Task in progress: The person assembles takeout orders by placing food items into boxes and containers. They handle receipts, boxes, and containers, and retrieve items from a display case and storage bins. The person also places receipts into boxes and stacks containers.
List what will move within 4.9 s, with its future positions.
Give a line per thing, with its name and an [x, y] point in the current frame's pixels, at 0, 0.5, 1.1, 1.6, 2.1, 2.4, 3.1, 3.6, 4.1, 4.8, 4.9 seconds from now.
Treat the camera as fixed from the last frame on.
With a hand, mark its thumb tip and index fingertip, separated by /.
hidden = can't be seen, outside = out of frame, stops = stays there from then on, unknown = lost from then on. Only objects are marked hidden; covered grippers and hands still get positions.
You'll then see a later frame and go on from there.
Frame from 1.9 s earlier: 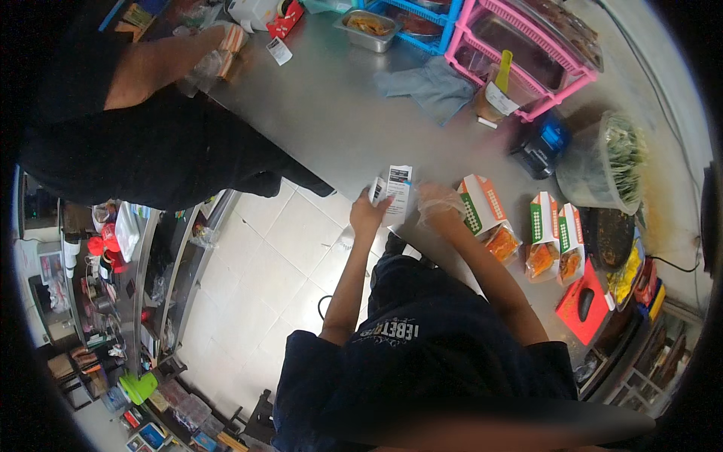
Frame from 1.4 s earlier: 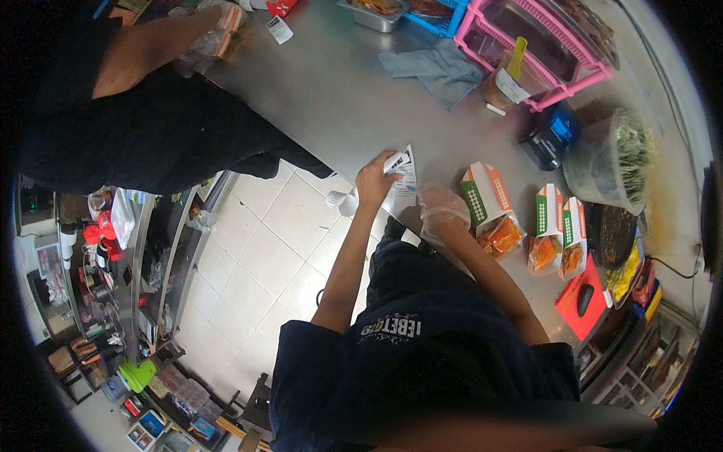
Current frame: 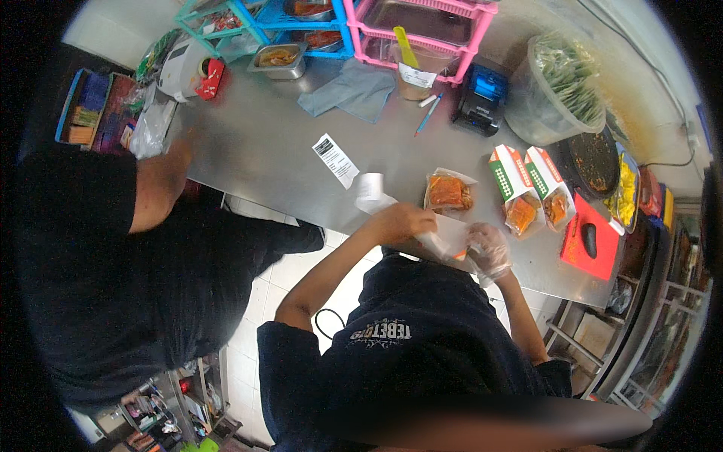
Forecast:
long paper receipt: [372, 192] [410, 202] [416, 198] [426, 211] [418, 209] [327, 222] [343, 232] [392, 193] [435, 196] [426, 216] [444, 216]
short paper receipt: [336, 160] [336, 160] [336, 160] [336, 160] [336, 160] [336, 157] [338, 188] stops
white, orange and green food box: [448, 211] [448, 200] [454, 209] [456, 231] [455, 229] [433, 209] [351, 163] stops
white, orange and green food box: [514, 190] [514, 190] [514, 190] [514, 190] [514, 190] [514, 190] [514, 190] [474, 213] [488, 197] [448, 238] [450, 238]
left hand: [416, 234]/[428, 230] [435, 184]/[427, 179] [438, 203]/[433, 195] [462, 233]/[467, 206] [455, 209]/[451, 184] [352, 195]/[345, 172] [351, 232]/[347, 218] [442, 231]/[459, 233] [467, 188]/[466, 175] [438, 238]/[438, 216] [441, 240]/[443, 213]
right hand: [468, 250]/[468, 241] [466, 203]/[469, 205] [471, 208]/[475, 206] [473, 221]/[477, 212] [461, 232]/[471, 183] [440, 235]/[430, 187] [451, 153]/[461, 135] [465, 254]/[464, 247] [503, 217]/[515, 208] [465, 228]/[470, 224] [463, 228]/[469, 224]

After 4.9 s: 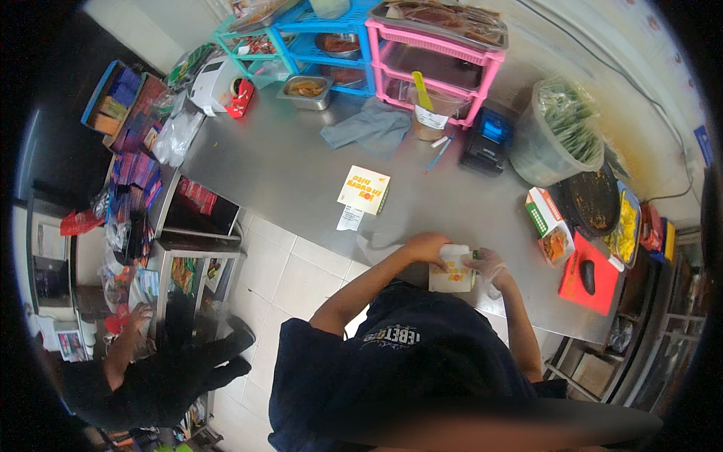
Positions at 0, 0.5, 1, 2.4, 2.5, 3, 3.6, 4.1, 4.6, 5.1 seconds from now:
long paper receipt: [447, 251] [406, 256] [400, 261] [386, 236] [375, 241] [425, 235] [429, 245] [454, 247] [405, 230] [336, 190]
white, orange and green food box: [452, 272] [453, 276] [427, 260] [352, 192] stops
white, orange and green food box: [549, 227] [549, 227] [549, 227] [448, 241] [450, 243] [454, 236] [445, 271] [443, 274] [417, 256] [361, 175]
left hand: [443, 273]/[446, 248] [458, 278]/[467, 250] [431, 251]/[420, 216] [427, 271]/[440, 259] [428, 268]/[440, 250] [445, 223]/[432, 216] [431, 270]/[434, 249] [452, 276]/[451, 250] [417, 249]/[400, 214] [346, 175]/[329, 178]
right hand: [464, 262]/[470, 260] [469, 259]/[472, 251] [466, 271]/[465, 260] [477, 273]/[473, 269] [480, 274]/[478, 265] [470, 237]/[469, 237] [460, 262]/[463, 256] [456, 255]/[455, 250] [454, 269]/[454, 252] [429, 236]/[427, 229]

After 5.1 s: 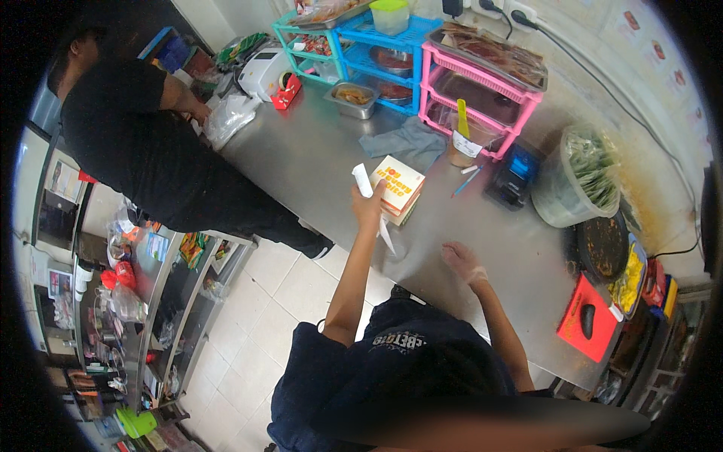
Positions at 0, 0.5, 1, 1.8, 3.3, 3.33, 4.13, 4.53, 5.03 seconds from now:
long paper receipt: [368, 194] [355, 219] [312, 268] [449, 204] [484, 204] [483, 206] [391, 232] [300, 260] [225, 272]
white, orange and green food box: [399, 216] [372, 208] [336, 182] [350, 191] stops
white, orange and green food box: [396, 206] [364, 203] [330, 172] [344, 180] stops
white, orange and green food box: [396, 184] [383, 180] [340, 152] [334, 162] stops
left hand: [381, 182]/[364, 183] [367, 222]/[349, 210] [324, 264]/[305, 244] [454, 175]/[485, 167] [450, 194]/[507, 219] [447, 199]/[505, 225] [392, 277]/[442, 226] [303, 289]/[332, 242] [222, 292]/[241, 262]
right hand: [446, 256]/[445, 250] [400, 175]/[388, 178] [359, 161]/[353, 161] [458, 245]/[451, 245] [446, 301]/[435, 307] [445, 303]/[434, 307] [462, 307]/[454, 309] [378, 276]/[374, 279] [273, 144]/[271, 142]

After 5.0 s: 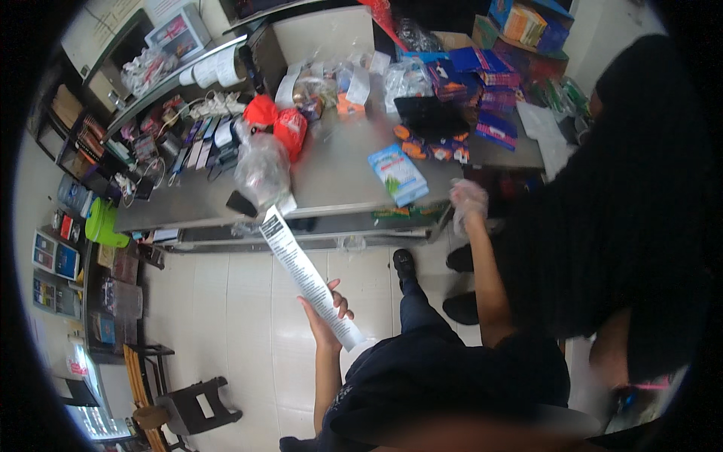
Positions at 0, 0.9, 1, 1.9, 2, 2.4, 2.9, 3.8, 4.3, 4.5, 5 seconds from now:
long paper receipt: [313, 279] [364, 93] [353, 66] [235, 241] [225, 262] [285, 451] [573, 381] hidden hidden hidden hidden
blue and pink takeout box: [452, 81] [417, 52] [396, 82] [271, 227] [267, 267] [302, 431] [549, 411] hidden hidden hidden hidden
blue and pink takeout box: hidden [415, 64] [396, 84] [268, 226] [264, 267] [295, 439] [553, 408] hidden hidden hidden hidden
left hand: [295, 298]/[336, 283] [386, 106]/[381, 110] [393, 103]/[383, 107] [286, 238]/[291, 241] [279, 271]/[284, 273] [306, 418]/[308, 413] [552, 392]/[540, 397] unknown
right hand: [456, 190]/[456, 186] [440, 75]/[446, 74] [429, 99]/[431, 95] [415, 84]/[419, 67] [344, 127]/[338, 105] [297, 414]/[279, 427] [373, 445]/outside outside outside unknown

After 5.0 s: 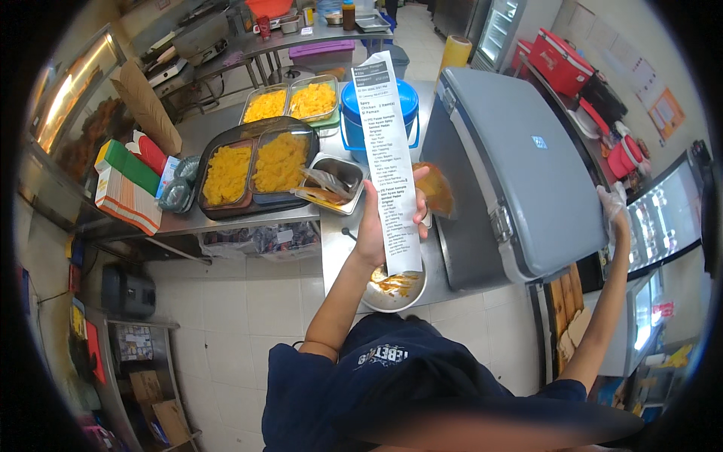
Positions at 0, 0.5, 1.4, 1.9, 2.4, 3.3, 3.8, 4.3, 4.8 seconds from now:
long paper receipt: [389, 164] [440, 103] [328, 360] [348, 411] [502, 339] [468, 305] hidden hidden hidden
gray cooler lid: [525, 167] [652, 182] [368, 137] [392, 139] [553, 123] [611, 285] hidden hidden hidden
wrapped white rice ball: hidden hidden [492, 197] [487, 170] [492, 167] [628, 225] [241, 350] outside outside
wrapped white rice ball: hidden hidden [489, 222] [483, 191] [483, 189] [647, 258] [280, 350] [146, 423] [140, 445]
left hand: [359, 178]/[423, 171] [516, 228]/[491, 146] [462, 301]/[388, 264] [470, 299]/[412, 265] [544, 262]/[535, 199] [545, 333]/[523, 291] unknown
right hand: [602, 189]/[602, 197] [659, 166]/[646, 142] [481, 203]/[486, 184] [480, 186]/[484, 161] [485, 163]/[481, 146] [638, 240]/[631, 205] [288, 408]/[219, 330] [140, 423]/[142, 421] [140, 448]/[142, 445]

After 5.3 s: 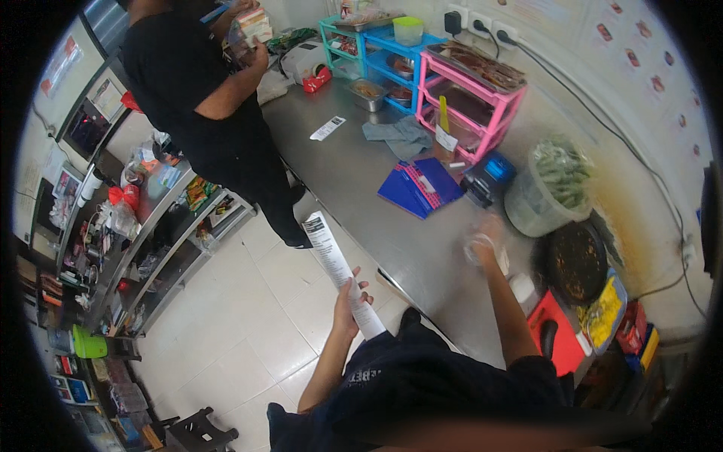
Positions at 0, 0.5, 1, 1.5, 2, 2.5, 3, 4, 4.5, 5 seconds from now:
long paper receipt: [343, 277] [393, 199] [457, 218] [475, 209] [455, 270] [469, 272] [464, 275] [518, 275] [524, 279] [460, 277]
blue and pink takeout box: [408, 191] [409, 217] [466, 248] [497, 252] [471, 298] [486, 308] [483, 311] [554, 292] [562, 295] [506, 263]
wrapped white rice ball: [463, 312] [474, 252] stops
metal serving scoop: hidden hidden hidden hidden [588, 317] [592, 320] [596, 332] [588, 320] [570, 313] [587, 327]
left hand: [350, 279]/[358, 270] [411, 225]/[403, 223] [446, 241]/[451, 229] [461, 254]/[453, 213] [427, 304]/[437, 276] [448, 303]/[451, 277] [448, 308]/[441, 278] [525, 291]/[517, 287] [533, 292]/[523, 289] [466, 269]/[472, 276]
right hand: [465, 226]/[477, 213] [429, 219]/[434, 195] [494, 267]/[517, 250] [506, 292]/[510, 281] [589, 316]/[589, 320] [594, 326]/[594, 323] [600, 328]/[590, 341] [583, 337]/[583, 334] [572, 334]/[574, 329] [589, 334]/[589, 336]

